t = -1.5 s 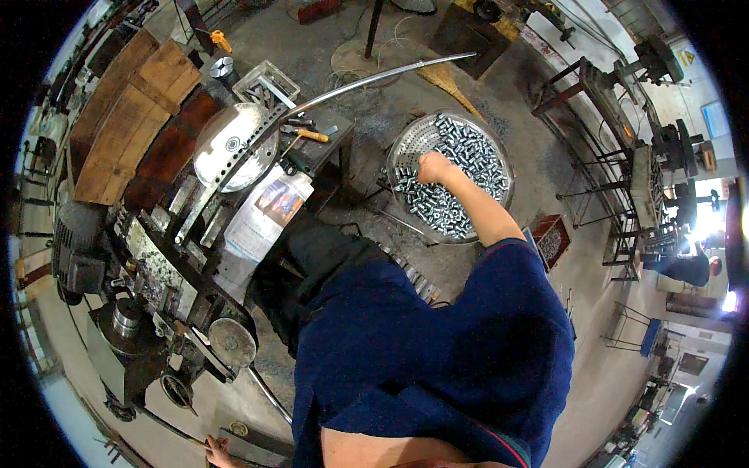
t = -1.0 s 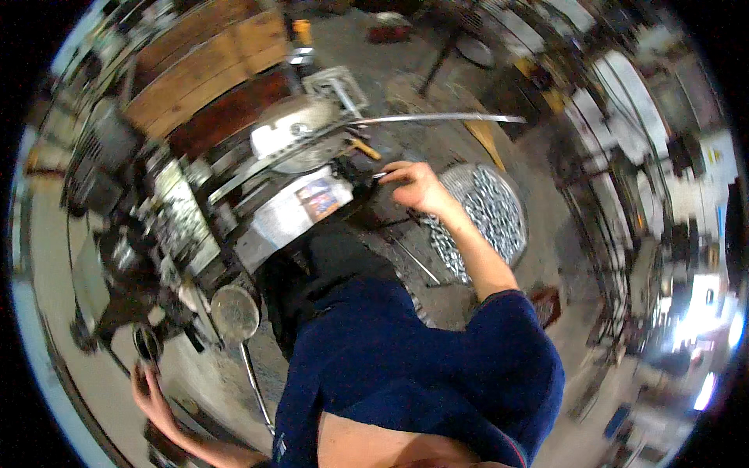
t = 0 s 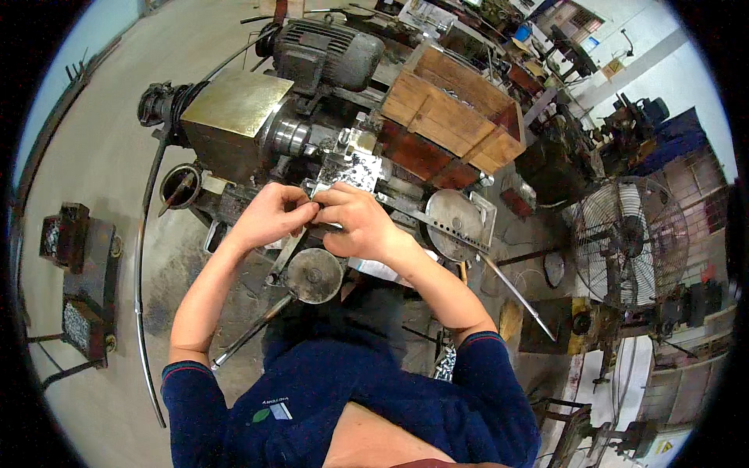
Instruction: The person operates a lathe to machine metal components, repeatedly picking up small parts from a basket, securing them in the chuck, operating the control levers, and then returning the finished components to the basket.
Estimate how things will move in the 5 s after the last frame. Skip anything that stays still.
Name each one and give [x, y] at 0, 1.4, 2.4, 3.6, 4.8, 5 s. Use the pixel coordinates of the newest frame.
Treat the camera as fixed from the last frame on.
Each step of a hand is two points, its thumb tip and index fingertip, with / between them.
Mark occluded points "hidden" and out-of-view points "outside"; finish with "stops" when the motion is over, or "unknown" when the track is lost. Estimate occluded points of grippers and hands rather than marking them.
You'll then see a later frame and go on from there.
straight steel feed lever: [522, 300] [522, 300] [500, 321] [518, 297] [524, 296] [524, 296]
long curved clamping lever: [138, 275] [104, 230] [123, 212] [123, 212] [140, 239] [143, 232]
short black switch lever: hidden hidden [176, 264] [204, 241] hidden hidden
small cylindrical metal part: [316, 207] [312, 143] [322, 143] [322, 143] [303, 139] [342, 137]
left hand: [316, 208]/[307, 219] [100, 249]/[97, 240] [183, 272]/[179, 266] [220, 241]/[206, 244] [150, 245]/[135, 251] [148, 251]/[140, 254]
right hand: [330, 239]/[323, 222] [320, 169]/[318, 153] [493, 328]/[500, 325] [515, 297]/[519, 297] [306, 167]/[307, 161] [340, 148]/[349, 140]

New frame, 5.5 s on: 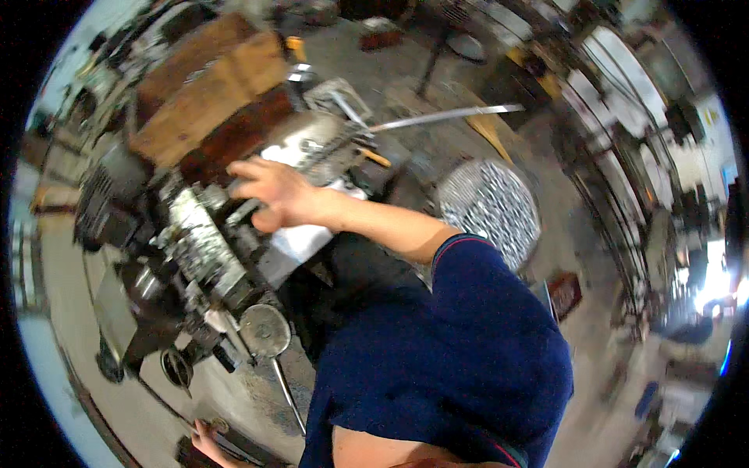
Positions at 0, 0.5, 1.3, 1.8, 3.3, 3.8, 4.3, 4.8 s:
straight steel feed lever: [447, 115] [447, 115] [447, 115] [447, 115] [447, 115] [447, 115] [447, 115] [462, 151]
long curved clamping lever: [190, 424] [176, 406] [180, 418] [181, 438] [212, 431] [184, 436] [179, 425] [179, 425]
short black switch lever: hidden hidden hidden hidden hidden hidden [215, 351] [238, 387]
small cylindrical metal part: hidden hidden [457, 187] [251, 270] [172, 244] [172, 243] [172, 251] [172, 251]
left hand: [190, 412]/[196, 417] [188, 407]/[195, 412] [192, 416]/[189, 418] [237, 288]/[240, 287] [224, 428]/[220, 432] [195, 448]/[189, 448] [231, 354]/[222, 353] [244, 385]/[238, 384]
right hand: [268, 210]/[247, 186] [475, 207]/[484, 204] [453, 199]/[456, 194] [277, 303]/[251, 290] [187, 262]/[182, 252] [186, 260]/[174, 254] [340, 156]/[326, 143] [457, 164]/[461, 151]

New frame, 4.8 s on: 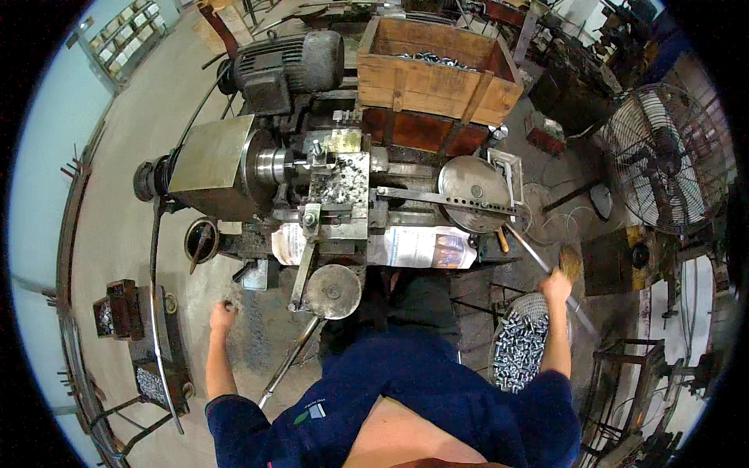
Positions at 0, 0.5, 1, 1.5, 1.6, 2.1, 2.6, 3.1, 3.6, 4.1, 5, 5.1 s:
straight steel feed lever: [554, 277] [500, 320] [552, 280] [567, 261] stops
long curved clamping lever: [152, 287] [152, 287] [152, 287] [152, 287] [152, 287] [156, 295] [179, 301] [173, 285] [163, 278] [164, 280] [189, 317] [189, 317]
short black switch lever: [228, 305] [235, 299] [241, 274] [248, 271] [249, 271] hidden hidden hidden hidden hidden hidden hidden
small cylindrical metal part: hidden hidden hidden hidden hidden hidden hidden hidden hidden [511, 311] [377, 265] [336, 256]
left hand: [236, 308]/[230, 303] [241, 303]/[240, 299] [244, 279]/[236, 271] [254, 281]/[244, 278] [257, 280]/[246, 277] [154, 289]/[149, 285] [193, 315]/[182, 320] [183, 297]/[184, 302] [176, 293]/[176, 293] [173, 293]/[173, 294] [315, 254]/[321, 249] [337, 254]/[349, 253]
right hand: [543, 284]/[552, 277] [490, 331]/[499, 327] [549, 285]/[557, 281] [532, 251]/[542, 230] [514, 235]/[520, 211] [310, 185]/[306, 173] [309, 181]/[311, 172] [436, 104]/[436, 76] [528, 307]/[532, 306] [510, 320]/[514, 317] [409, 315]/[404, 294] [387, 323]/[383, 311]

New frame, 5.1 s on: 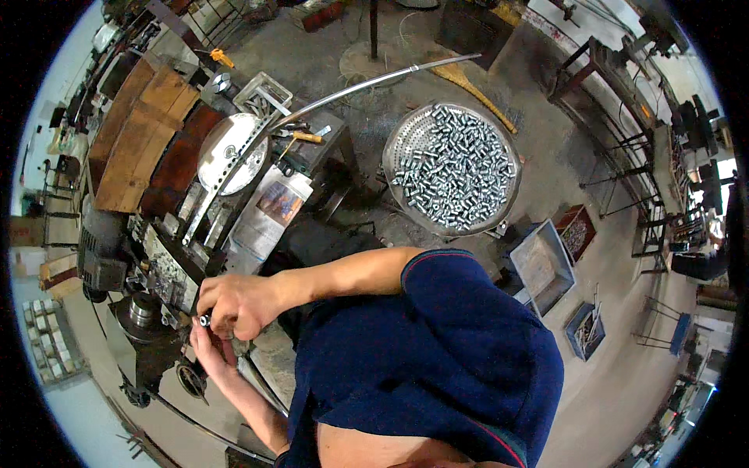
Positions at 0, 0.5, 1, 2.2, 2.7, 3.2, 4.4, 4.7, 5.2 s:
straight steel feed lever: [379, 80] [379, 80] [379, 80] [379, 80] [379, 80] [393, 83] [376, 71] [365, 75] [354, 79]
long curved clamping lever: [199, 431] [199, 431] [199, 431] [216, 452] [205, 442] stops
small cylindrical metal part: [204, 319] [233, 321] [178, 322] [147, 291] stops
left hand: [194, 323]/[204, 310] [228, 317]/[241, 326] [191, 368]/[189, 360] [232, 457]/[230, 457] [242, 375]/[239, 379] [244, 375]/[240, 375] [244, 352]/[245, 360] [250, 360]/[244, 366] [194, 435]/[193, 436]
right hand: [242, 333]/[231, 330] [260, 331]/[250, 325] [206, 319]/[190, 318] [161, 292]/[154, 287] [205, 212]/[186, 207] [398, 96]/[399, 84] [376, 75]/[380, 69] [359, 97]/[353, 72] [160, 300]/[148, 296]

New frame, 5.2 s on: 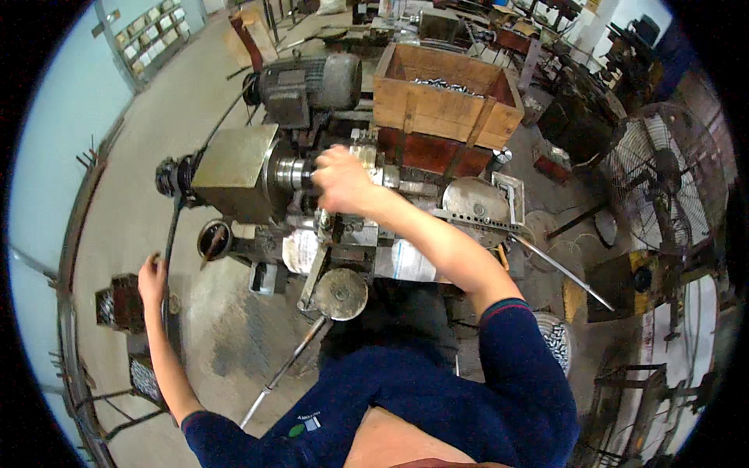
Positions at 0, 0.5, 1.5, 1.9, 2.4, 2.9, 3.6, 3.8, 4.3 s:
long curved clamping lever: [165, 281] [177, 293] [184, 265] [175, 270] [174, 269] [181, 316] stops
small cylindrical metal part: [314, 174] [292, 176] hidden hidden hidden hidden hidden hidden hidden
small cylindrical metal part: hidden hidden hidden hidden [509, 332] [412, 254] [345, 238] [326, 187] [320, 170]
left hand: [160, 266]/[156, 262] [192, 313]/[178, 317] [187, 274]/[182, 287] [179, 275]/[180, 279] [179, 276]/[178, 285] [322, 250]/[321, 243] [332, 248]/[328, 249] [265, 239]/[261, 228] [186, 326]/[178, 322]
right hand: [329, 200]/[322, 182] [306, 201]/[305, 192] [446, 185]/[446, 159] [530, 335]/[534, 330] [512, 340]/[515, 336] [433, 293]/[423, 268] [353, 271]/[343, 257] [334, 218]/[327, 206] [319, 194]/[320, 184]

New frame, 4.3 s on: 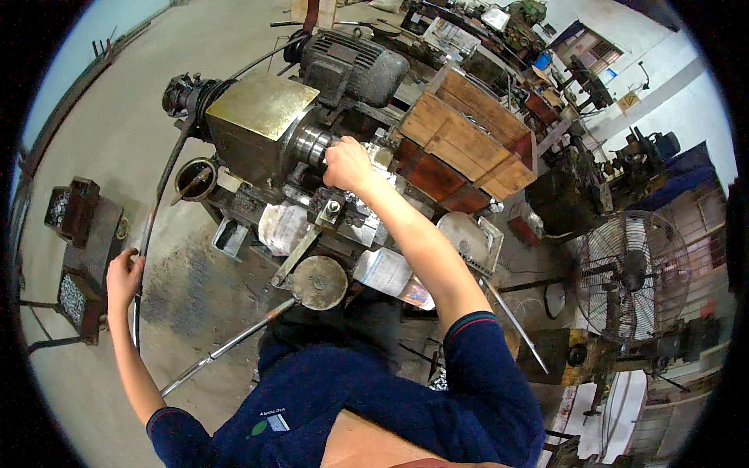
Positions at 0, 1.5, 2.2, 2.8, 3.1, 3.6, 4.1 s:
straight steel feed lever: [518, 326] [518, 326] [521, 325] [472, 364] [447, 367] [477, 361] [521, 320]
long curved clamping lever: [143, 252] [115, 218] [135, 205] stops
short black switch lever: hidden hidden [212, 216] [183, 271] [197, 248] [213, 231] [221, 232]
left hand: [141, 258]/[133, 250] [106, 229]/[105, 223] [209, 233]/[212, 227] [188, 274]/[189, 274] [202, 253]/[204, 250] [215, 235]/[211, 223] [226, 242]/[214, 238]
right hand: [332, 175]/[336, 167] [331, 177]/[336, 167] [493, 315]/[502, 300] [463, 373]/[470, 373] [432, 378]/[441, 375] [470, 367]/[478, 368] [517, 319]/[523, 318]

